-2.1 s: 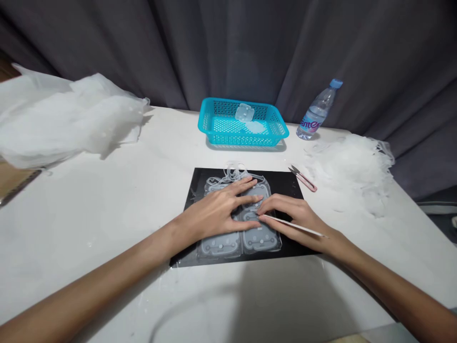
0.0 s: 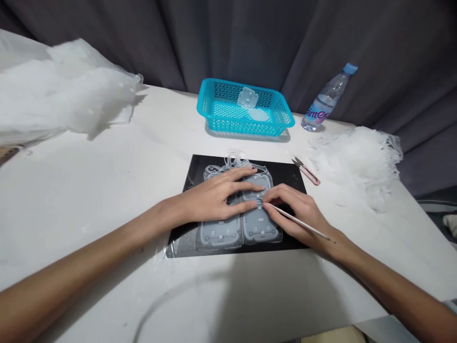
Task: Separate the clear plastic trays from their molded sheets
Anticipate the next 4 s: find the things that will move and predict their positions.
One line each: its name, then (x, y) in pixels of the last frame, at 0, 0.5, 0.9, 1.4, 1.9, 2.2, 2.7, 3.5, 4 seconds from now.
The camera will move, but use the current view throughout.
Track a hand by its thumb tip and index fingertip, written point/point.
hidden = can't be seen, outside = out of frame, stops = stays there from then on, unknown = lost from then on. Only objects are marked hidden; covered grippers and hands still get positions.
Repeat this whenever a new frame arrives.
white craft knife: (300, 222) (300, 223) (301, 226) (294, 229) (290, 233) (294, 230) (296, 226) (302, 222) (297, 227)
left hand: (255, 209)/(264, 189) (238, 159)/(247, 168) (213, 144)/(213, 150) (253, 214)/(260, 192) stops
right hand: (270, 206)/(265, 208) (271, 207)/(266, 207) (270, 205)/(262, 203) (265, 209)/(259, 212) stops

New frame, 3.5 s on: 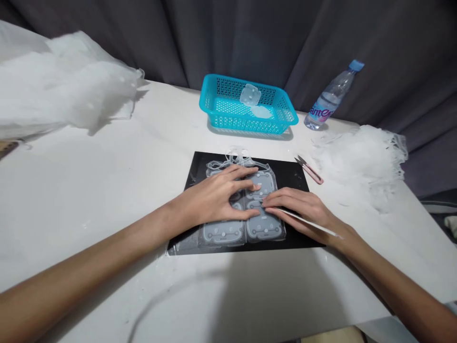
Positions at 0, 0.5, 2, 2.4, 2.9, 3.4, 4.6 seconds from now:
white craft knife: (306, 221) (300, 226) (322, 208) (311, 214) (346, 212) (312, 214) (322, 210)
right hand: (273, 213)/(263, 210) (271, 210)/(260, 210) (290, 205)/(278, 203) (279, 210)/(267, 208) (300, 205)/(287, 207) (282, 210)/(270, 210) (289, 203)/(280, 201)

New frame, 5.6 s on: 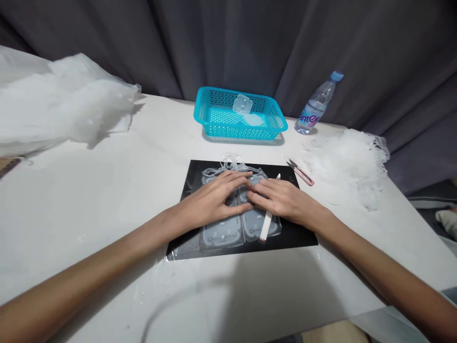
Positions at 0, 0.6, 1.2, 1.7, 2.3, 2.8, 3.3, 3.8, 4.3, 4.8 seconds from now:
white craft knife: (268, 217) (263, 202) (271, 217) (269, 220) (271, 217) (282, 200) (279, 203) (286, 194) (275, 198) (287, 196)
clear square plastic tray: (254, 188) (250, 178) (251, 186) (252, 183) (244, 178) (243, 181) (241, 181) (241, 183) (243, 190) (241, 189)
left hand: (253, 207)/(253, 188) (255, 207)/(254, 173) (255, 207)/(252, 177) (241, 162)/(228, 170) (258, 189)/(251, 185) (260, 192)/(247, 192) (261, 188)/(250, 193) (261, 191)/(249, 194) (266, 194)/(256, 201) (259, 195)/(250, 199)
right hand: (257, 199)/(251, 198) (259, 181)/(257, 185) (257, 199)/(254, 195) (260, 196)/(256, 193) (258, 196)/(258, 190) (259, 190)/(260, 194) (259, 194)/(261, 194) (263, 193)/(263, 191) (261, 191)/(266, 194) (264, 187)/(261, 183)

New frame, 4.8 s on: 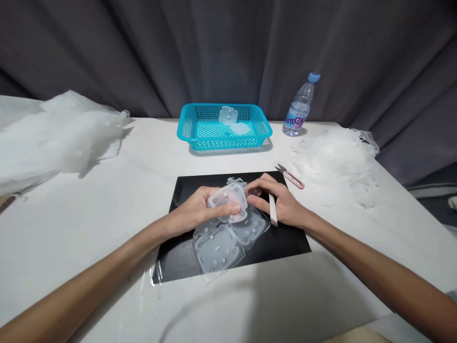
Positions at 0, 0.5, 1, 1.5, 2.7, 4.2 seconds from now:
white craft knife: (273, 207) (275, 210) (268, 207) (260, 228) (257, 230) (269, 223)
clear square plastic tray: (228, 203) (231, 206) (233, 208) (236, 200) (248, 208) (243, 205)
left hand: (242, 210)/(236, 213) (245, 203)/(238, 210) (247, 205)/(242, 211) (235, 201)/(236, 199) (240, 202)/(236, 207) (235, 213)/(247, 205)
right hand: (248, 200)/(246, 196) (248, 201)/(247, 199) (252, 198)/(250, 195) (250, 207)/(242, 206) (239, 214)/(239, 207) (250, 202)/(243, 198)

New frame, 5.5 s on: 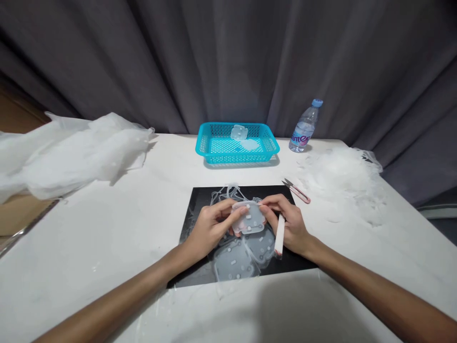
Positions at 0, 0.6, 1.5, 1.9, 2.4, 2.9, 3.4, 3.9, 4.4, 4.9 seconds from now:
white craft knife: (280, 233) (259, 139) (285, 202) (271, 235) (260, 251) (257, 255) (268, 246) (261, 247) (269, 236) (273, 233)
clear molded plastic sheet: (240, 241) (237, 235) (240, 230) (249, 228) stops
clear square plastic tray: (248, 217) (247, 147) stops
left hand: (248, 210)/(244, 220) (250, 249)/(247, 221) (226, 248)/(235, 219) (230, 242)/(238, 210) (234, 247)/(239, 216) (236, 247)/(239, 216) (235, 247)/(239, 214) stops
right hand: (261, 209)/(260, 206) (258, 132)/(256, 135) (276, 186)/(270, 186) (238, 232)/(241, 235) (235, 239)/(229, 241) (233, 240)/(228, 243) (241, 240)/(235, 239) (237, 239)/(230, 240) (241, 236)/(235, 237) (247, 232)/(241, 234)

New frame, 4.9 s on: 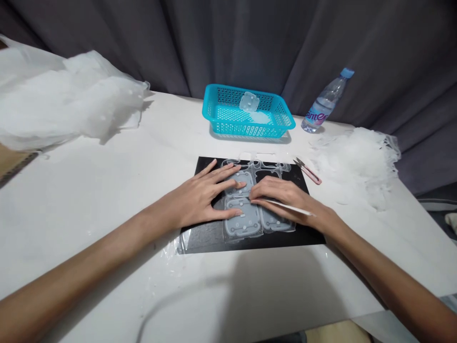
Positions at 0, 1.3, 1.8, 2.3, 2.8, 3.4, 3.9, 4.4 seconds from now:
white craft knife: (286, 206) (297, 206) (287, 210) (268, 221) (253, 211) (253, 217) (258, 206) (261, 207)
left hand: (241, 216)/(246, 184) (241, 215)/(247, 186) (241, 216)/(247, 185) (241, 215)/(245, 183) (239, 216)/(243, 173) (236, 194)/(226, 195) (242, 192)/(230, 184) (239, 188)/(230, 182)
right hand: (258, 204)/(250, 206) (264, 205)/(258, 201) (263, 208)/(254, 209) (253, 198)/(246, 197) (236, 200)/(232, 195) (235, 197)/(236, 192) (241, 195)/(236, 187) (246, 191)/(238, 190)

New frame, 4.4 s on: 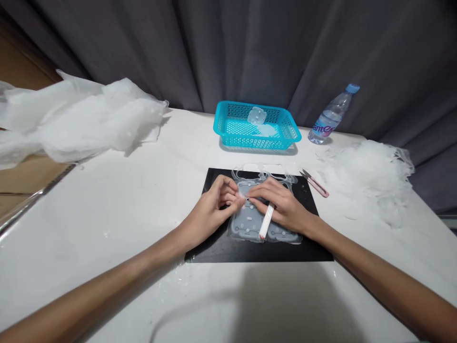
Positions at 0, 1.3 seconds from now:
white craft knife: (267, 219) (279, 179)
clear molded plastic sheet: (264, 213) (258, 206)
clear square plastic tray: (248, 190) (264, 179)
left hand: (246, 199)/(238, 193) (233, 197)/(231, 209)
right hand: (253, 203)/(245, 201) (274, 170)/(275, 176)

